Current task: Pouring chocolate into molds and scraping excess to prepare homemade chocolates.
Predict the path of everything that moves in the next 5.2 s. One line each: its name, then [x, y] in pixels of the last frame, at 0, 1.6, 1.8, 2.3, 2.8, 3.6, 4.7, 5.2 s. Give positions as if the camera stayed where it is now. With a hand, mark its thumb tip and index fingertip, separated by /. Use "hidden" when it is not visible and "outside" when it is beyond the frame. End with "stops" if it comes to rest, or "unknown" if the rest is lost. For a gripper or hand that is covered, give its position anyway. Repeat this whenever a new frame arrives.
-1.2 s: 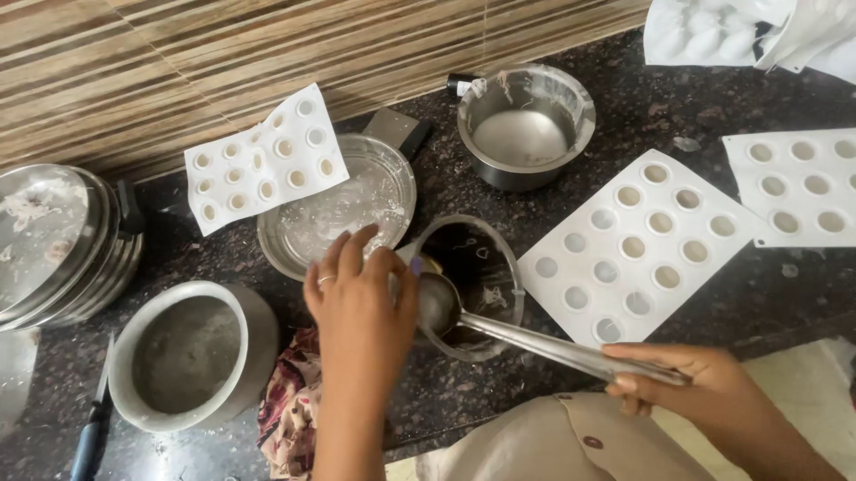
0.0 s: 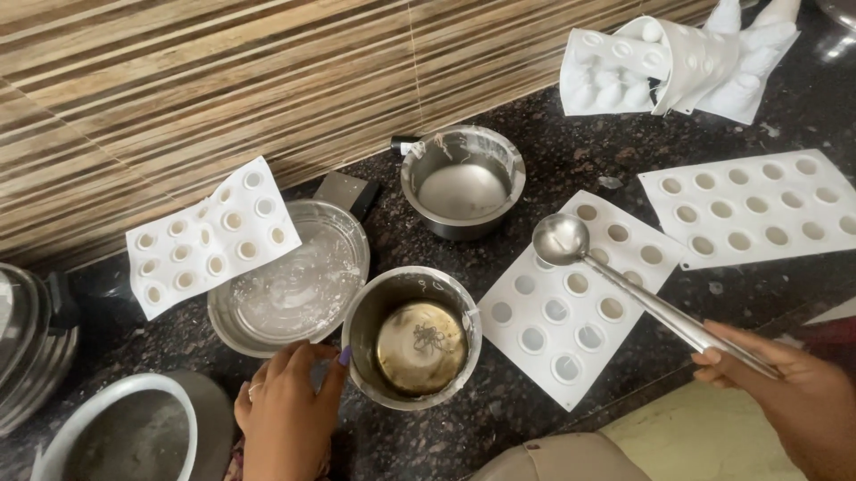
long steel ladle: [642, 297] [557, 332] [505, 340] [522, 377] [518, 361] [633, 273] [657, 295] [650, 294]
left hand: [340, 362]/[325, 357] [351, 342]/[342, 340] [365, 330]/[354, 333] [395, 331]/[382, 335] [330, 361]/[316, 362] [336, 362]/[325, 363] [335, 363]/[322, 364] [345, 362]/[331, 364]
right hand: [713, 356]/[712, 337] [670, 392]/[648, 350] [606, 389]/[574, 356] [569, 404]/[549, 374] [616, 389]/[605, 364] [744, 334]/[744, 312] [726, 352]/[725, 335] [732, 362]/[722, 339]

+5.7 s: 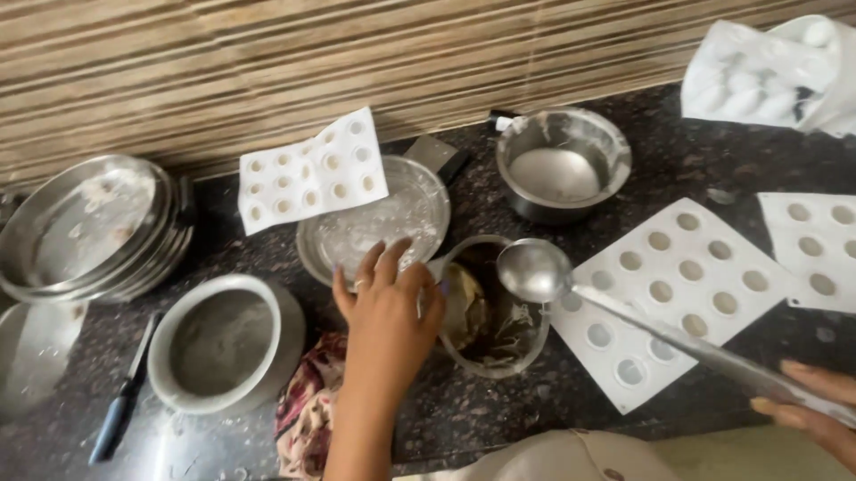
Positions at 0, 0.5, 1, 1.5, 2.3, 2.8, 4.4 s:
long steel ladle: [666, 318] [563, 317] [562, 358] [586, 351] [600, 345] [609, 338] hidden
deep steel pot with brown-stained bottom: [488, 306] [479, 316] [484, 316] [456, 311] [465, 311] [464, 308] [468, 314]
left hand: [438, 291]/[426, 290] [455, 296]/[446, 280] [462, 308]/[454, 296] [403, 312]/[391, 309] [405, 328]/[392, 322] [408, 329]/[390, 318] [410, 341]/[394, 308]

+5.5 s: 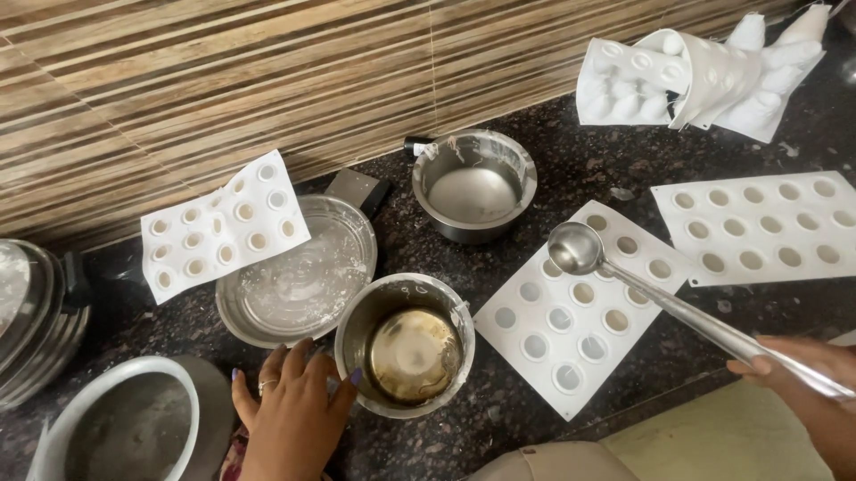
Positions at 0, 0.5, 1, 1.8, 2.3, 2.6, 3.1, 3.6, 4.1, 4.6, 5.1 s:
long steel ladle: [679, 310] [662, 316] [631, 306] [548, 352] [529, 351] [532, 349] [529, 348] [516, 342] [512, 339] [511, 342] [505, 350]
deep steel pot with brown-stained bottom: [405, 346] [405, 346] [422, 336] [367, 278] [323, 240] [320, 231] [316, 218] [322, 210] [326, 211] [335, 210] [346, 212]
left hand: [351, 379]/[331, 361] [350, 375]/[331, 363] [374, 337]/[361, 343] [352, 321]/[333, 338] [317, 319]/[301, 351] [316, 323]/[297, 356] [339, 333]/[306, 379] [338, 329]/[309, 386] [331, 325]/[301, 396] [308, 333]/[302, 402] [329, 333]/[312, 397]
right hand: [748, 361]/[758, 350] [741, 379]/[728, 361] [734, 356]/[747, 338] [648, 384]/[640, 370] [640, 383]/[625, 369] [644, 379]/[631, 367] [635, 378]/[623, 366] [617, 364]/[604, 357] [611, 360]/[597, 352] [603, 358]/[592, 356] [590, 366]/[581, 361]

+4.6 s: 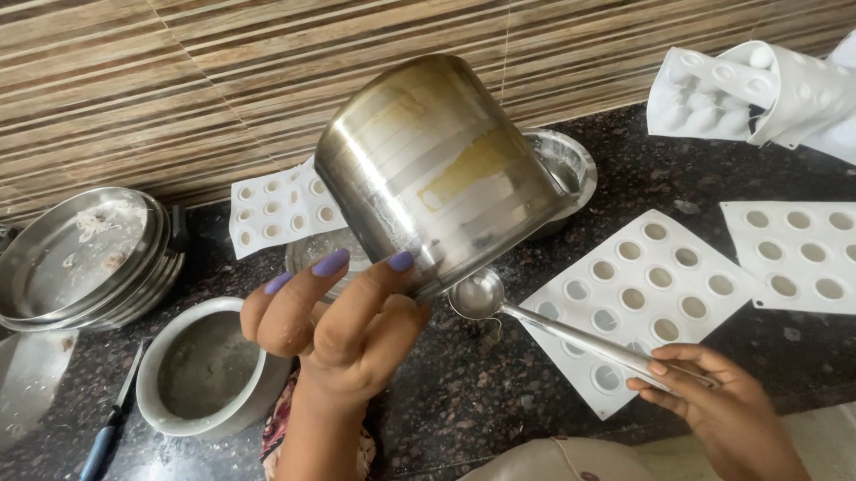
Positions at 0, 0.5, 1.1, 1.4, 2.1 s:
deep steel pot with brown-stained bottom: [439, 174] [448, 176] [444, 200] [439, 186] [448, 193]
left hand: [406, 275]/[398, 331] [425, 278]/[407, 328] [431, 287]/[418, 313] [439, 283]/[407, 322] [448, 296]/[412, 322]
right hand: [667, 362]/[654, 359] [651, 368]/[641, 364] [653, 370]/[641, 367] [656, 369]/[645, 365] [660, 370]/[649, 368]

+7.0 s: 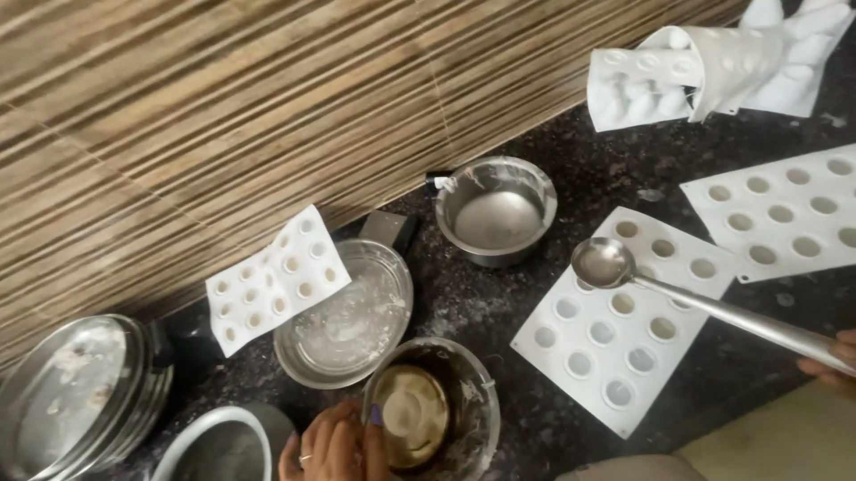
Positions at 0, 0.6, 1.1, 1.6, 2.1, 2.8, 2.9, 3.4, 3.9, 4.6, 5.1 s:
long steel ladle: [709, 306] [723, 307] [724, 301] [722, 302] [697, 319] [656, 355] [610, 385] [632, 374] [663, 231] [586, 186] [612, 172]
deep steel pot with brown-stained bottom: [431, 409] [429, 412] [421, 410] [417, 411] [415, 410] [433, 403] [442, 402] [455, 393] [454, 378] [443, 300] [409, 270]
shallow wide-rimmed steel pot: [495, 211] [495, 211] [495, 211] [495, 211] [495, 211] [495, 211] [495, 211] [495, 211] [495, 211] [510, 202] [531, 189]
left hand: [374, 420]/[365, 426] [373, 414]/[368, 425] [373, 416]/[367, 421] [371, 420]/[368, 426] [373, 416]/[370, 424] [385, 404]/[381, 404] [390, 401]/[386, 401] [395, 401]/[392, 405] [394, 385]/[393, 392] [385, 304]/[384, 326] [351, 275]/[351, 302]
right hand: [826, 353]/[809, 354] [839, 351]/[826, 344] [826, 346]/[811, 354] [820, 345]/[803, 356] [801, 390]/[784, 371] [809, 387]/[792, 371] [735, 396]/[732, 393] [778, 384]/[778, 382] [781, 251]/[761, 244] [630, 180]/[622, 171] [660, 162]/[656, 152]

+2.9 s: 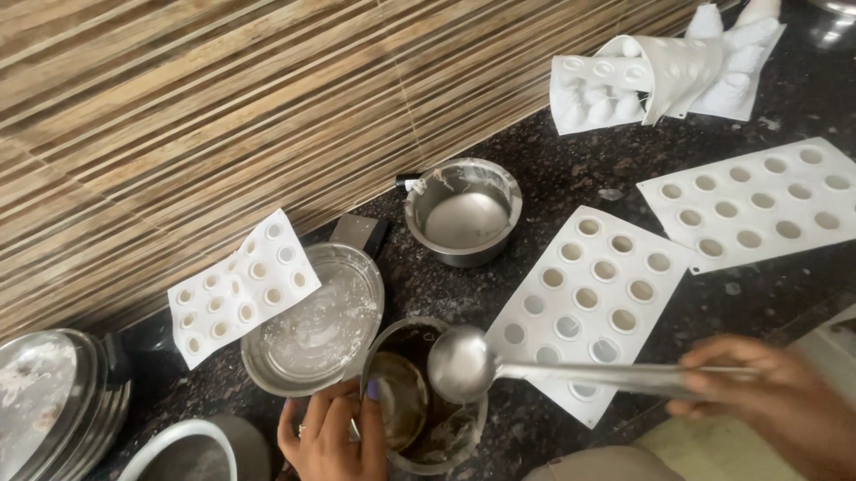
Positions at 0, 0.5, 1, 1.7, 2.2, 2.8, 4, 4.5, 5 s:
long steel ladle: [582, 374] [601, 361] [622, 223] [550, 183] [573, 169] [597, 124] [586, 138] [597, 141] hidden
deep steel pot with brown-stained bottom: [421, 395] [434, 386] [432, 371] [419, 293] [385, 264] [383, 285] [450, 204] [480, 170] [486, 169]
shallow wide-rimmed steel pot: [463, 212] [463, 212] [463, 212] [480, 199] [500, 185] [533, 142] [549, 120] stops
left hand: [369, 400]/[365, 400] [374, 400]/[372, 404] [373, 384]/[372, 391] [361, 301]/[361, 323] [326, 272]/[326, 300] [326, 302]/[327, 316] [401, 206]/[400, 210] [436, 182]/[437, 189] [391, 359]/[405, 361]
right hand: [694, 374]/[691, 373] [730, 360]/[730, 359] [725, 236]/[708, 231] [591, 176]/[583, 168] [616, 158]/[612, 150] [638, 117]/[638, 113] [635, 116]/[632, 116] [662, 127]/[654, 122] unknown

